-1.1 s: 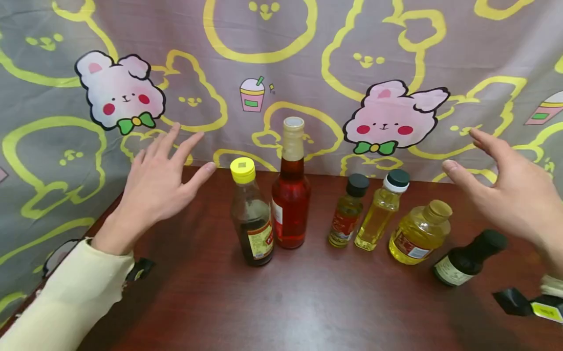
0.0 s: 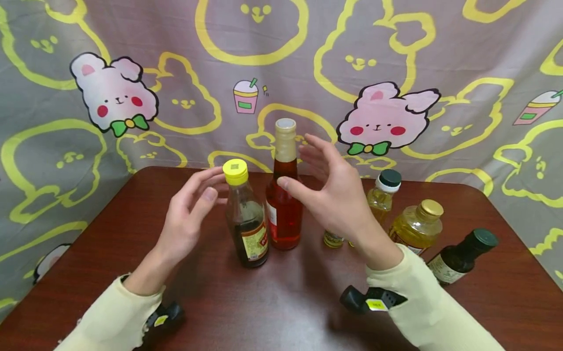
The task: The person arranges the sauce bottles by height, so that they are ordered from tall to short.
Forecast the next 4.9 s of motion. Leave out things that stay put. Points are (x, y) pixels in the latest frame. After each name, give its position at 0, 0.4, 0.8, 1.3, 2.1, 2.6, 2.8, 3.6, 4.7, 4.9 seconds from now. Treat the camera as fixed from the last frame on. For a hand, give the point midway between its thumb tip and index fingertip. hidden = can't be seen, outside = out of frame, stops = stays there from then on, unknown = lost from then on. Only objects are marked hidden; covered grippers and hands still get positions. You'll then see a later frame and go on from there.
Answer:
tall red bottle with gold foil neck: (285, 195) (285, 195) (285, 195) (285, 195) (285, 195) (284, 193) (284, 189) (277, 161) (263, 148) (264, 151)
left hand: (221, 180) (237, 207) (237, 209) (240, 210) stops
right hand: (293, 158) (281, 182) (281, 188) (282, 193) (281, 193) (280, 191) (279, 186) (274, 158) (261, 142) (262, 143)

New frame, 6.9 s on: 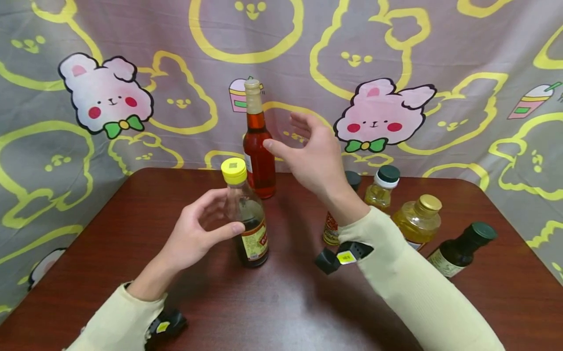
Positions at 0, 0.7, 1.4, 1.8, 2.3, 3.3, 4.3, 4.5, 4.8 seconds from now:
dark sauce bottle with yellow cap: (246, 217) (246, 217) (246, 217) (246, 217) (246, 217) (247, 217) (254, 199) (259, 190) (267, 179)
left hand: (240, 210) (239, 210) (241, 210) (240, 209) (240, 212) (243, 213) (251, 194) (257, 186) (266, 173)
right hand: (280, 126) (369, 131) (389, 180) (382, 185) stops

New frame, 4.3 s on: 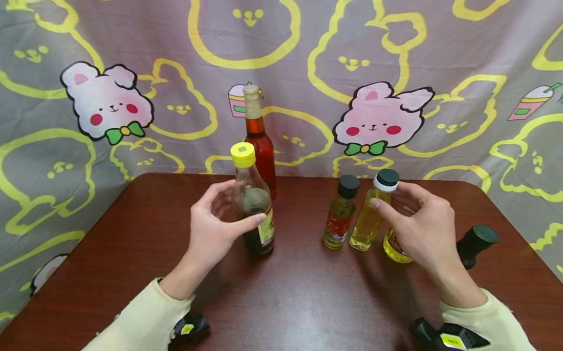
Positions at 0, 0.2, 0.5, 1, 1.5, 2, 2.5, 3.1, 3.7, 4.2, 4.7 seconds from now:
dark sauce bottle with yellow cap: (253, 203) (258, 194) (266, 183) (283, 165) (287, 163) (291, 159) stops
left hand: (250, 199) (255, 190) (264, 177) (282, 158) (286, 154) (292, 149) (295, 148) (295, 150) (293, 153) (308, 173) (343, 204)

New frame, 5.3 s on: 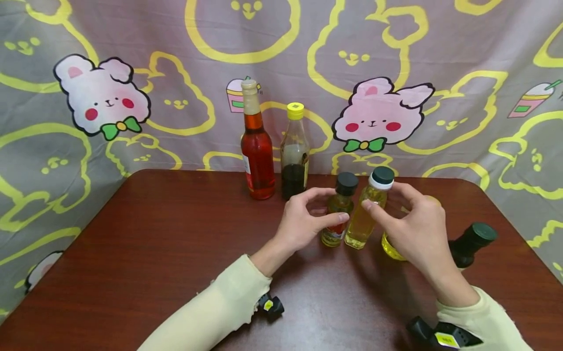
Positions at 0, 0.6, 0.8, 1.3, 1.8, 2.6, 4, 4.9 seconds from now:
slim oil bottle with green and white cap: (367, 211) (366, 209) (367, 209) (367, 197) (360, 173) (347, 157) (327, 164) (326, 162)
right hand: (372, 193) (371, 198) (371, 198) (370, 187) (361, 163) (345, 154) (326, 154) (326, 151)

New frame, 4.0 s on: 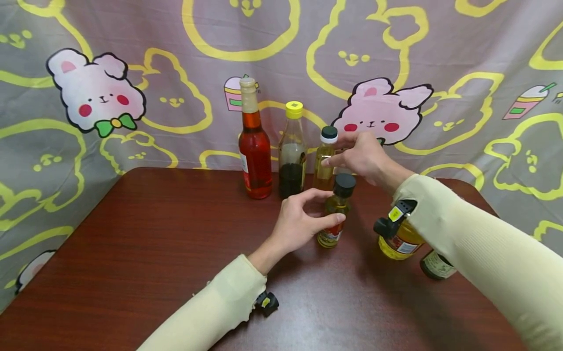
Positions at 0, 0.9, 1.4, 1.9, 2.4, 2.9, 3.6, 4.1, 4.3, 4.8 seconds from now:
short dark bottle with green cap: (439, 265) (439, 265) (439, 265) (439, 265) (439, 265) (439, 265) (448, 251) (444, 248) (442, 240) (438, 237)
right hand: (324, 154) (324, 151) (345, 137) (401, 141) (465, 172) (472, 206) (464, 240) (460, 235) (460, 228) (459, 228)

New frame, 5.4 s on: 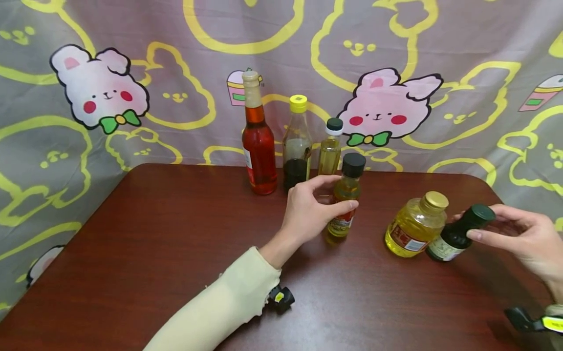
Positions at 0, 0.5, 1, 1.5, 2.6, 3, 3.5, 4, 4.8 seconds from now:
small oil bottle with red label and black cap: (346, 196) (360, 175) (363, 162) stops
left hand: (350, 190) (364, 166) (369, 156) (366, 155) (363, 160) (382, 168) (421, 192) (428, 210) (427, 219)

